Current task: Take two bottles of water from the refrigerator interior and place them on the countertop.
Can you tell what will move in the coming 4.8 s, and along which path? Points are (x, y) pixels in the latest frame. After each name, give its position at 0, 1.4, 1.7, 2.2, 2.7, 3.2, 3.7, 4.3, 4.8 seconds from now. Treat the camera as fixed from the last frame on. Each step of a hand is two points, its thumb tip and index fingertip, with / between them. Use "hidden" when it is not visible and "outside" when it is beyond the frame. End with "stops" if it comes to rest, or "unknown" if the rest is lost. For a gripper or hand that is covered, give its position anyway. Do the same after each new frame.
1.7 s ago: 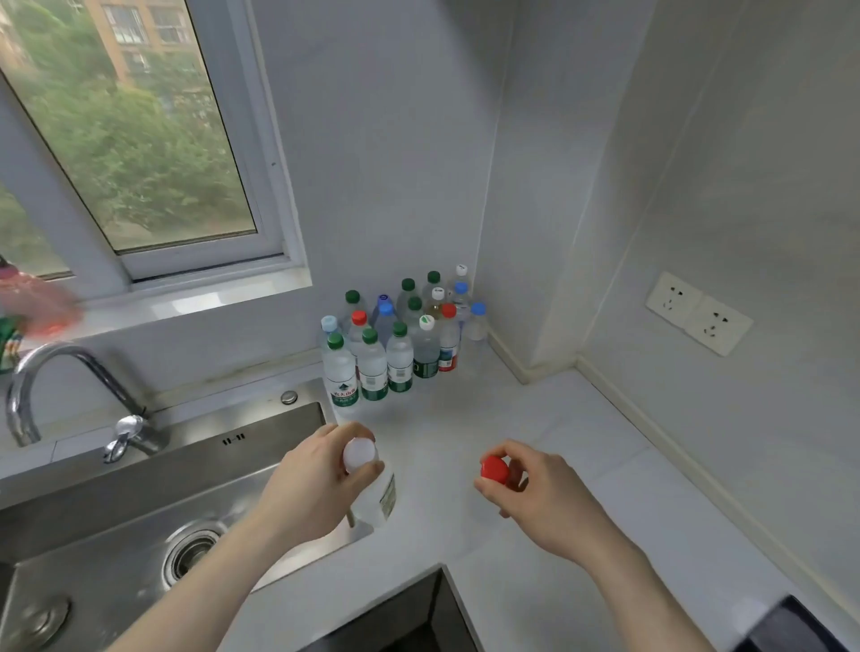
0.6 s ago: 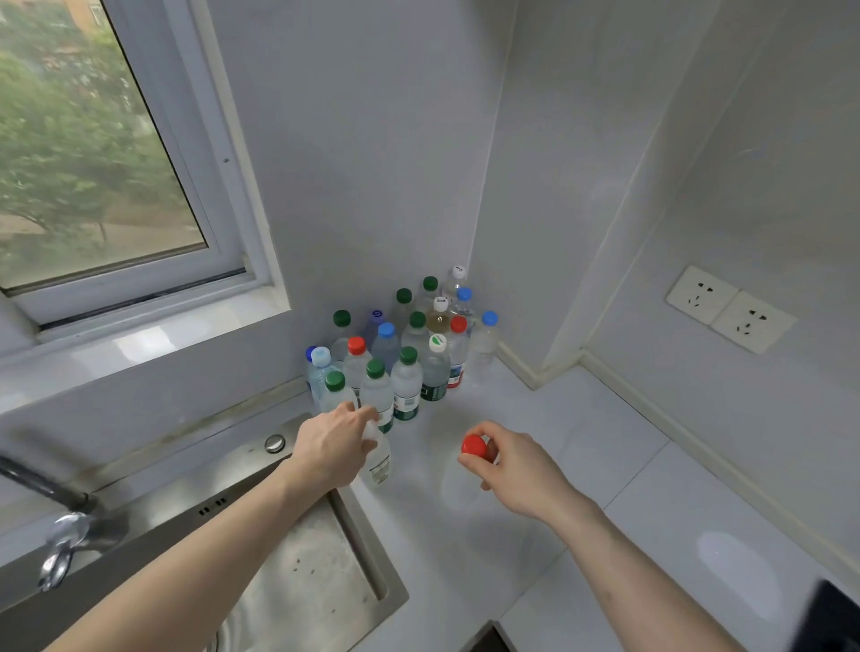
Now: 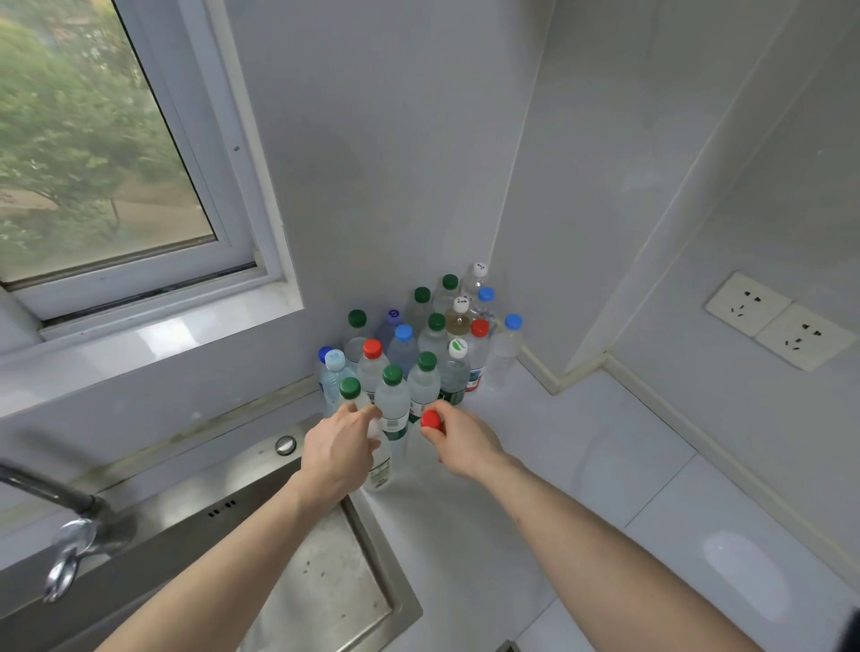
red-capped clear bottle: (426, 446) (409, 452) (411, 455) (411, 455) hidden hidden hidden hidden hidden
left hand: (374, 433)/(379, 406) (375, 435)/(378, 403) (381, 460)/(379, 410) (547, 579)/(563, 541) outside unknown
right hand: (423, 425)/(426, 418) (419, 471)/(425, 417) (441, 486)/(451, 432) (638, 603)/(643, 534) outside unknown

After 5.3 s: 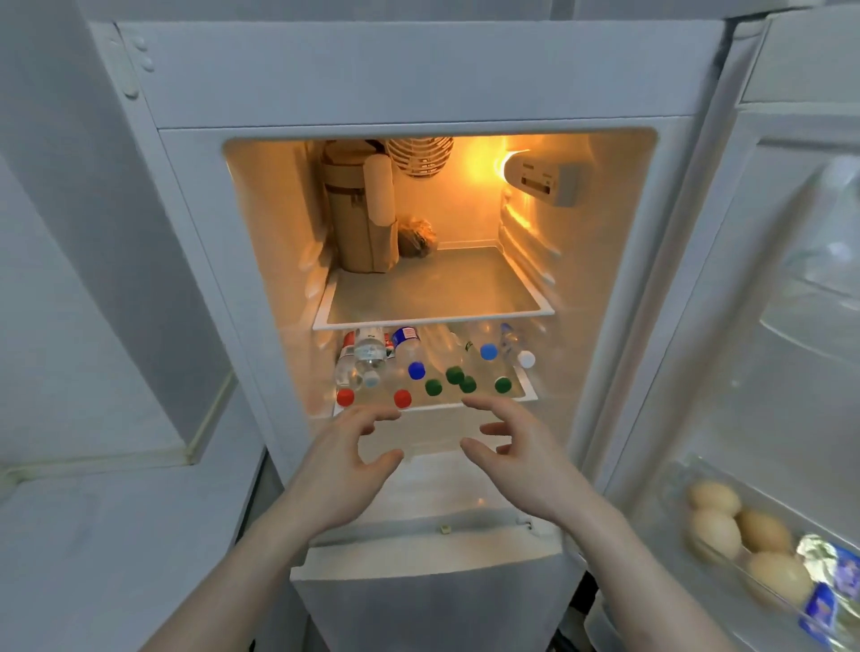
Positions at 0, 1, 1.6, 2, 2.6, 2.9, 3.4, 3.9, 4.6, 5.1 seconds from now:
pale blue water bottle: (370, 355) (369, 354) (359, 358) (353, 364) (360, 512) (312, 615) outside hidden hidden hidden
small bottle with dark blue cap and label: (410, 350) (410, 352) (419, 355) (418, 371) (405, 476) (374, 554) outside outside hidden hidden
left hand: (401, 446)/(400, 409) (379, 371)/(361, 377) (358, 377)/(354, 372) (347, 372)/(345, 371) (348, 481)/(349, 487) (295, 586)/(295, 589) outside unknown
right hand: (464, 436)/(463, 393) (401, 386)/(405, 362) (421, 366)/(426, 362) (426, 371)/(427, 363) (403, 464)/(397, 452) (378, 540)/(367, 536) outside outside unknown

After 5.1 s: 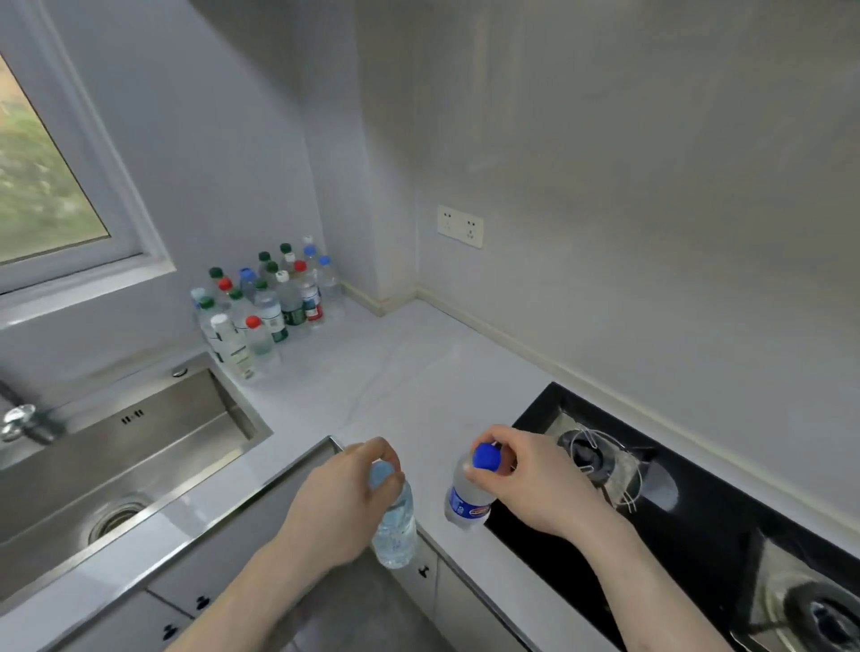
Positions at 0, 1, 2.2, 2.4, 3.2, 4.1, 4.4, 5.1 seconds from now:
pale blue water bottle: (394, 522) (301, 361) (280, 320) (279, 321) (274, 310) (275, 316) (275, 316) hidden
small bottle with dark blue cap and label: (472, 489) (351, 336) (315, 307) (308, 310) (292, 306) (299, 312) (299, 312) hidden
left hand: (395, 472)/(390, 479) (298, 321)/(294, 322) (278, 287)/(273, 286) (278, 288)/(271, 288) (262, 284)/(264, 279) (343, 306)/(353, 297) (424, 323)/(437, 315) (745, 638)/(792, 649)
right hand: (473, 469)/(478, 460) (349, 331)/(353, 327) (317, 302)/(318, 299) (310, 305)/(311, 302) (300, 302)/(300, 292) (380, 321)/(386, 299) (463, 358)/(479, 331) outside

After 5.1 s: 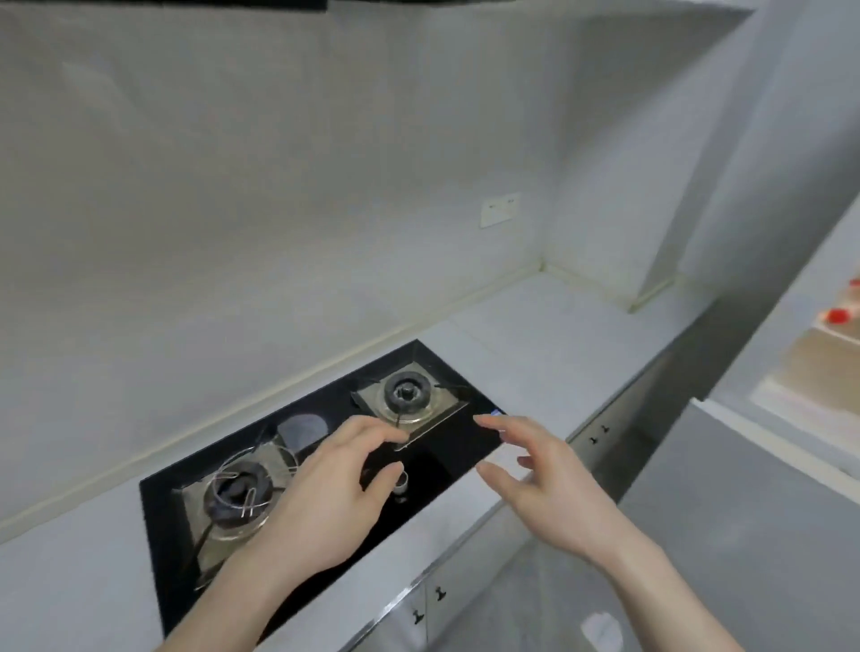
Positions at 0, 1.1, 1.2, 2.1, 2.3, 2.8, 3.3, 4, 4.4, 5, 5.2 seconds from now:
green-capped unlabelled bottle: hidden outside outside outside outside outside outside outside outside (796, 389) (760, 395)
blue-capped bottle with blue label: hidden outside outside outside outside outside outside outside outside outside (848, 376)
left hand: (400, 463)/(411, 439) (764, 340)/(787, 333) (805, 344)/(829, 337) outside outside outside outside outside outside (814, 356)/(797, 358) (765, 360)/(750, 362)
right hand: (480, 460)/(474, 415) outside outside outside outside outside outside outside outside outside (857, 348)/outside

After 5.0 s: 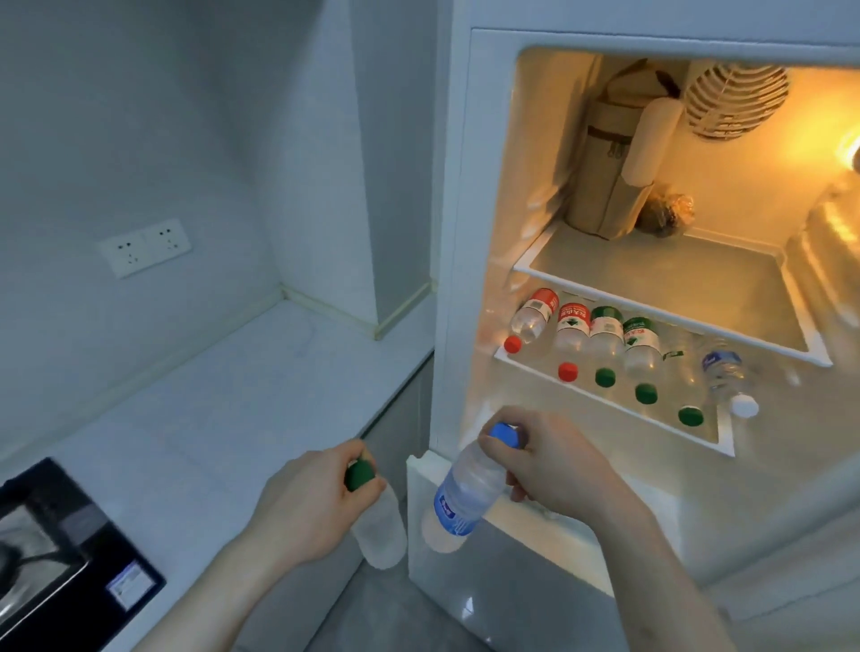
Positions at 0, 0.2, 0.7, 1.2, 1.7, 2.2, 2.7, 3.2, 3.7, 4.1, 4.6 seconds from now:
green-capped unlabelled bottle: (376, 519) (319, 552) outside outside hidden hidden hidden hidden hidden hidden hidden
blue-capped bottle with blue label: (468, 491) (402, 511) (139, 646) outside hidden hidden hidden hidden hidden hidden hidden
left hand: (380, 474)/(366, 478) (309, 504)/(291, 512) outside outside unknown
right hand: (487, 434)/(490, 448) (414, 460)/(420, 470) (127, 603)/(127, 606) outside unknown

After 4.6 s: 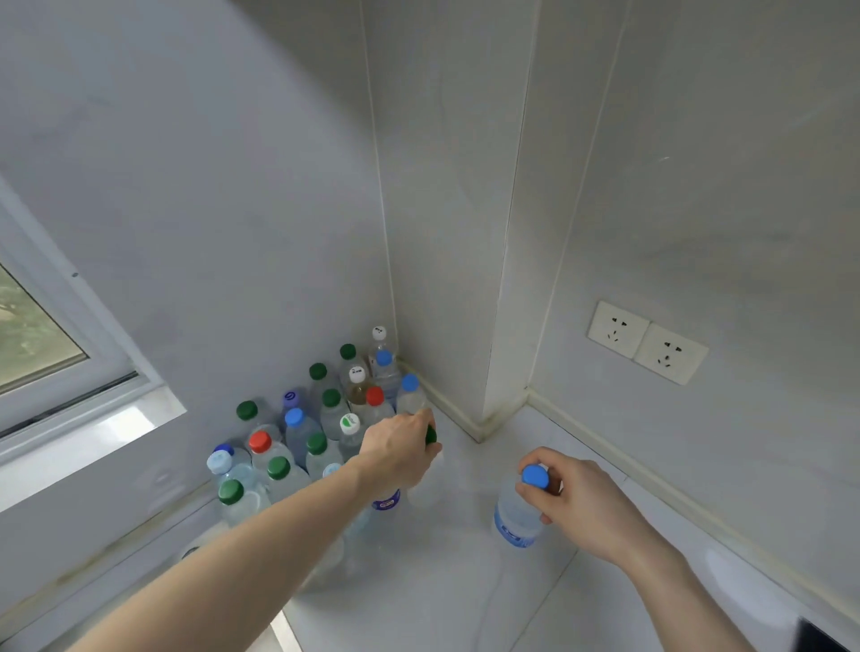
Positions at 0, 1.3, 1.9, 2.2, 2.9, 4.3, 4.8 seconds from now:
green-capped unlabelled bottle: (427, 470) (403, 440) (401, 439) (401, 439) (401, 439) hidden hidden
blue-capped bottle with blue label: (523, 508) (437, 435) (433, 433) (433, 433) (433, 433) hidden hidden
left hand: (439, 436)/(425, 426) (397, 409)/(392, 406) (391, 425)/(399, 410) (382, 484)/(394, 467) outside unknown
right hand: (523, 483)/(526, 484) (431, 412)/(433, 412) (447, 418)/(447, 388) (474, 490)/(473, 452) outside unknown

